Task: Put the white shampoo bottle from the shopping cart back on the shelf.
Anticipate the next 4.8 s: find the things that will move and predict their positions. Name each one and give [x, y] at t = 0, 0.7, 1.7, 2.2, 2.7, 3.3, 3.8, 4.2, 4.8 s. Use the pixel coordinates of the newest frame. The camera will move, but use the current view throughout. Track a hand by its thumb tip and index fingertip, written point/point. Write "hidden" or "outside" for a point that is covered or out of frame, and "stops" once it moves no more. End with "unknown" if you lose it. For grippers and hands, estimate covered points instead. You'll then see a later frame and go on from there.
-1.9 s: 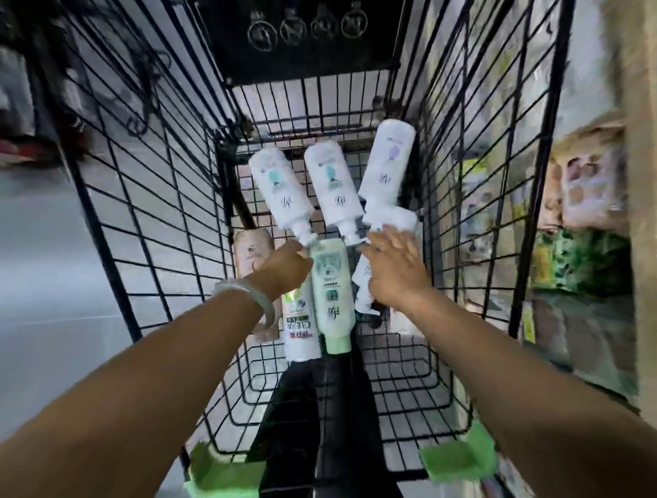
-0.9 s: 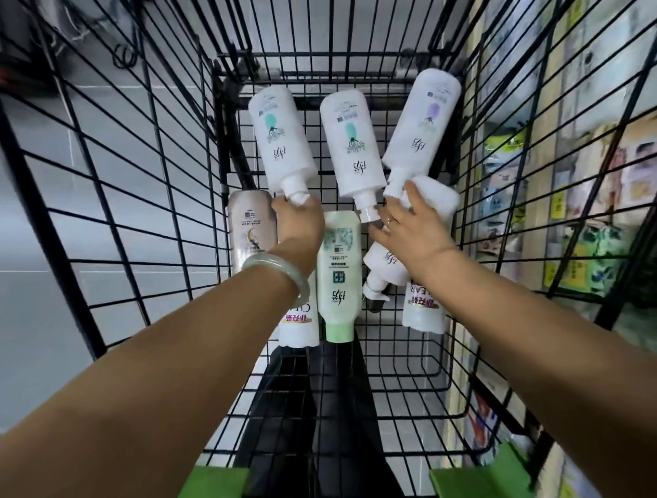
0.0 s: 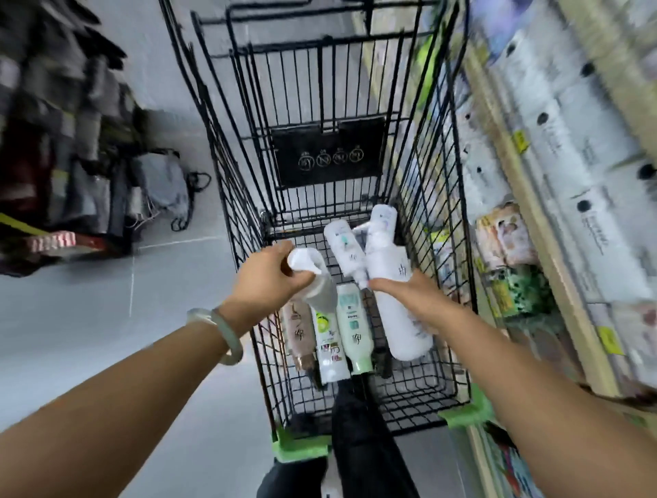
white pump bottle with teal motif: [313, 279] outside hidden hidden hidden hidden hidden hidden hidden

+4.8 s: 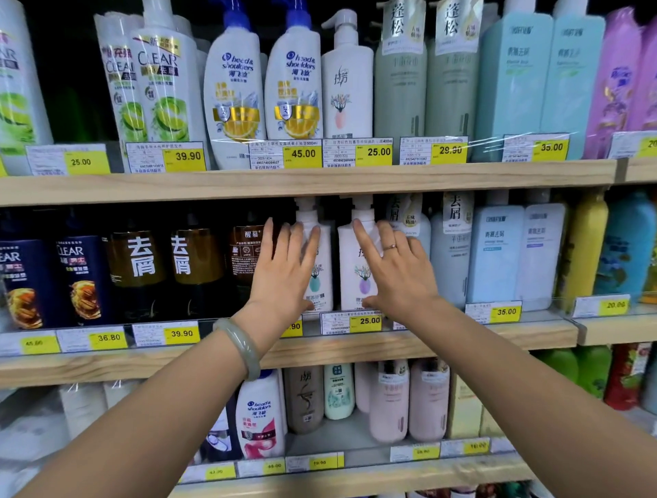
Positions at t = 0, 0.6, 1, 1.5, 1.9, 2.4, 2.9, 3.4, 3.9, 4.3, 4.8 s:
white pump bottle with teal motif: [316, 262] [319, 259] [319, 258] [303, 252] stops
left hand: [310, 302]/[311, 224] [318, 283]/[316, 217] [315, 285]/[310, 215] [296, 302]/[301, 257] [89, 454]/[105, 404] unknown
right hand: [361, 293]/[360, 216] [357, 283]/[355, 214] [358, 270]/[355, 213] [343, 304]/[333, 258] [205, 437]/[182, 390] outside outside outside outside outside outside

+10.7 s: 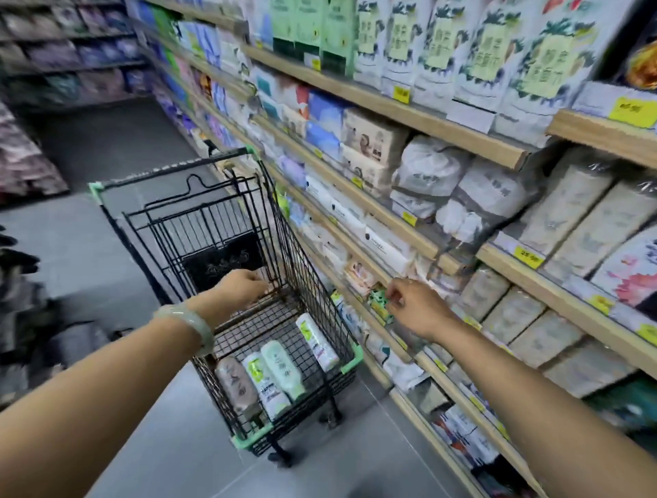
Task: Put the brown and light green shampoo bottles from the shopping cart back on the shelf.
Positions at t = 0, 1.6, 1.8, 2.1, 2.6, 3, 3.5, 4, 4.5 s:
brown shampoo bottle: [237, 387] [234, 375] [235, 383] [239, 372] [231, 331] [240, 317] [248, 320] [377, 371] outside
light green shampoo bottle: [282, 369] [280, 363] [279, 361] [284, 354] [290, 335] [304, 325] [313, 388] [479, 496] outside
left hand: [264, 288]/[262, 297] [254, 385]/[257, 385] [247, 404]/[243, 414] [263, 384]/[257, 394] [226, 328]/[223, 339] [253, 311]/[243, 311] [283, 309]/[274, 297] [433, 351]/[419, 330] outside
right hand: [384, 304]/[384, 302] [282, 384]/[300, 372] [282, 381]/[300, 370] [284, 375]/[300, 368] [291, 346]/[304, 346] [309, 342]/[330, 338] [333, 402]/[363, 397] outside outside

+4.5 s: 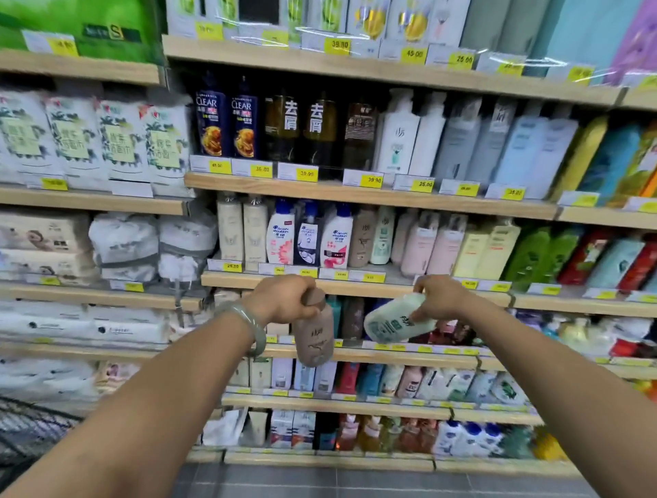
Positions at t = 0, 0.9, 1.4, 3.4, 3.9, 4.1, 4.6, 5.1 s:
brown shampoo bottle: [313, 331] [373, 245] [373, 239] [369, 239] stops
light green shampoo bottle: [398, 319] [405, 255] [398, 255] [390, 252] stops
left hand: [319, 309]/[309, 298] [360, 250]/[373, 236] [374, 229]/[369, 216] [375, 244]/[379, 252] unknown
right hand: [412, 320]/[417, 298] [420, 249]/[423, 230] [406, 247]/[413, 228] [400, 249]/[407, 261] [404, 251]/[403, 262] [403, 254]/[401, 262] [393, 256]/[393, 264] [284, 330]/[289, 332]

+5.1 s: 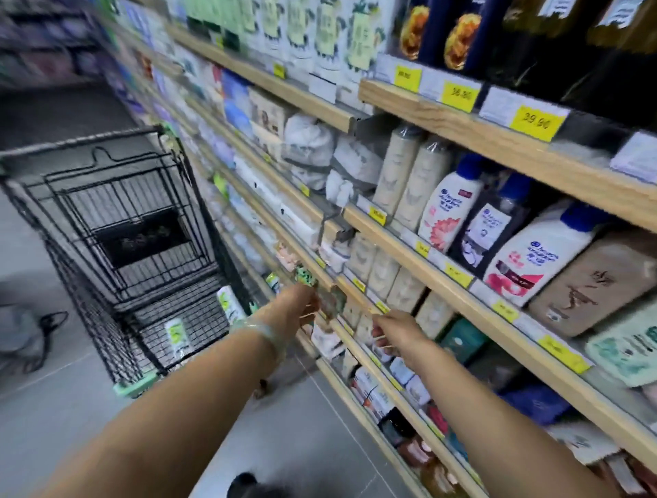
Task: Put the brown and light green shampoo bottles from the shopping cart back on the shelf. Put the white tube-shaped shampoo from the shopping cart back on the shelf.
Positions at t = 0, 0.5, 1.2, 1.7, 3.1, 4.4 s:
white Clear shampoo tube: [180, 341] [180, 341] [180, 341] [177, 344] [151, 250] outside
white Clear shampoo tube: [232, 308] [232, 308] [232, 308] [228, 308] [212, 247] outside
left hand: [302, 295]/[311, 297] [172, 298]/[176, 297] [159, 324]/[162, 331] [195, 349]/[165, 362] [153, 239]/[149, 231] outside
right hand: [370, 319]/[370, 327] [237, 305]/[237, 307] [213, 300]/[216, 300] [224, 321]/[239, 312] [207, 233]/[226, 235] outside

